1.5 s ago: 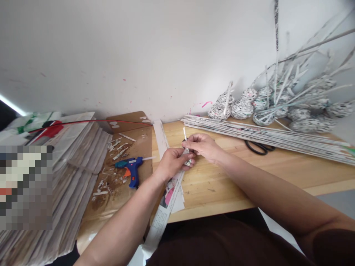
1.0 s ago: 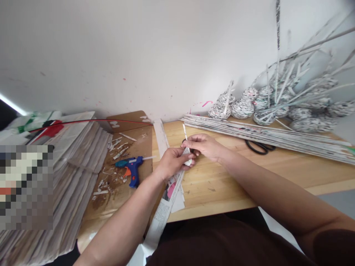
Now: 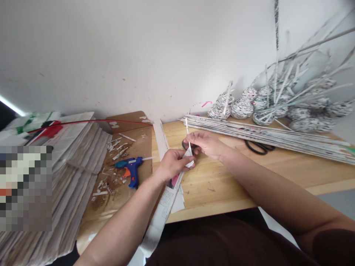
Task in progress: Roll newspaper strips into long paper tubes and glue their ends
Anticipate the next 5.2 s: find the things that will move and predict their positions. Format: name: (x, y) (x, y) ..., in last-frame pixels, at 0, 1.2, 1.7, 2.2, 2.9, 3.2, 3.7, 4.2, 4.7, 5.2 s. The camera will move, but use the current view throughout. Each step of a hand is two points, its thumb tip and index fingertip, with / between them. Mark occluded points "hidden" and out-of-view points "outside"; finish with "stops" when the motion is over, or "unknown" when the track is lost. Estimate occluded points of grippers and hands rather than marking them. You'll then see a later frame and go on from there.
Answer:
newspaper strip rolled into a thin tube: (190, 154) (190, 152) (191, 150) (189, 149) (194, 148) (195, 149) (195, 148) (192, 146) stops
right hand: (186, 138)/(187, 144) (184, 142)/(188, 146) (185, 139)/(191, 144) (184, 144)/(187, 146) (192, 128)/(196, 133) (196, 124)/(194, 130) (192, 130)/(189, 135) (187, 137)/(187, 141) (193, 128)/(190, 130) (190, 134)/(188, 137)

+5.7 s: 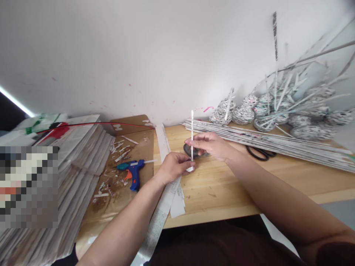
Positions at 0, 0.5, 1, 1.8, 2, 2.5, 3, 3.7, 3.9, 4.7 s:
newspaper strip rolled into a thin tube: (192, 149) (189, 147) (189, 145) (189, 143) (189, 143) (188, 142) stops
right hand: (190, 143)/(187, 145) (186, 150)/(187, 153) (185, 147)/(190, 151) (186, 145)/(189, 147) (185, 148)/(188, 152) (186, 148)/(189, 151) (185, 146)/(186, 151) (185, 145)/(191, 149) (186, 148)/(185, 153) (187, 148)/(187, 152)

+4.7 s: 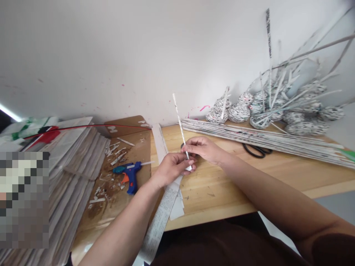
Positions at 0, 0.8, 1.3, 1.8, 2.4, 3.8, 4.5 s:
newspaper strip rolled into a thin tube: (184, 141) (187, 140) (187, 138) (186, 138) (187, 135) (191, 129) (186, 126)
right hand: (184, 148)/(184, 152) (183, 146)/(191, 150) (186, 148)/(182, 152) (184, 149)/(185, 152) (185, 146)/(185, 150) (188, 142)/(192, 146) (190, 135)/(188, 142)

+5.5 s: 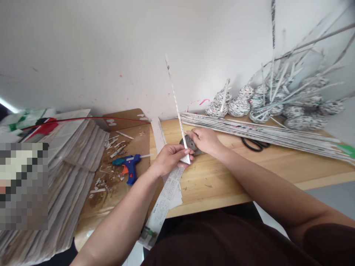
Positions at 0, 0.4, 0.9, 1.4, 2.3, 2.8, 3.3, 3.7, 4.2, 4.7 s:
newspaper strip rolled into a thin tube: (179, 117) (180, 116) (185, 109) (188, 105) (189, 100) (193, 98) (193, 96) stops
left hand: (192, 151)/(194, 152) (193, 152)/(195, 155) (195, 155)/(197, 156) (195, 155)/(197, 156) (195, 155)/(197, 158) (195, 155)/(197, 157) (197, 158)/(199, 159) stops
right hand: (187, 131)/(191, 140) (186, 131)/(178, 129) (184, 138)/(180, 141) (185, 136)/(183, 139) (186, 138)/(185, 139) (188, 133)/(186, 136) (189, 137)/(185, 141) (188, 133)/(187, 138) (191, 132)/(191, 137) (190, 136)/(184, 140)

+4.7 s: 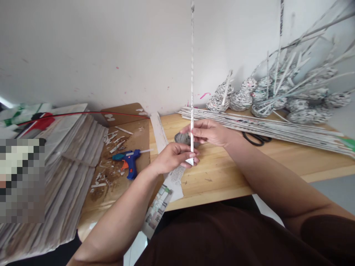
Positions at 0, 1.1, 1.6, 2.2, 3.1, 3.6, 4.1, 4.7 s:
newspaper strip rolled into a thin tube: (192, 87) (186, 88) (192, 92) (215, 95) (226, 139) (234, 164) (244, 204) (239, 203)
left hand: (197, 155)/(200, 155) (196, 155)/(199, 152) (192, 145)/(185, 131) (106, 143)/(113, 143) (163, 147)/(164, 147) (167, 154)/(167, 153) (174, 161)/(174, 160) (170, 162)/(172, 162)
right hand: (190, 130)/(184, 134) (187, 135)/(190, 137) (184, 143)/(186, 136) (178, 136)/(186, 132) (182, 147)/(184, 146) (195, 205)/(189, 194) (211, 186)/(209, 189) (211, 188)/(209, 192)

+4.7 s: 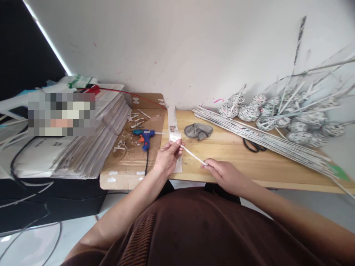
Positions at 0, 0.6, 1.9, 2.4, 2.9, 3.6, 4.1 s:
newspaper strip rolled into a thin tube: (225, 180) (223, 178) (227, 185) (197, 162) (198, 161) (231, 179) (223, 171)
right hand: (207, 167)/(204, 171) (200, 160)/(199, 169) (199, 159)/(197, 162) unknown

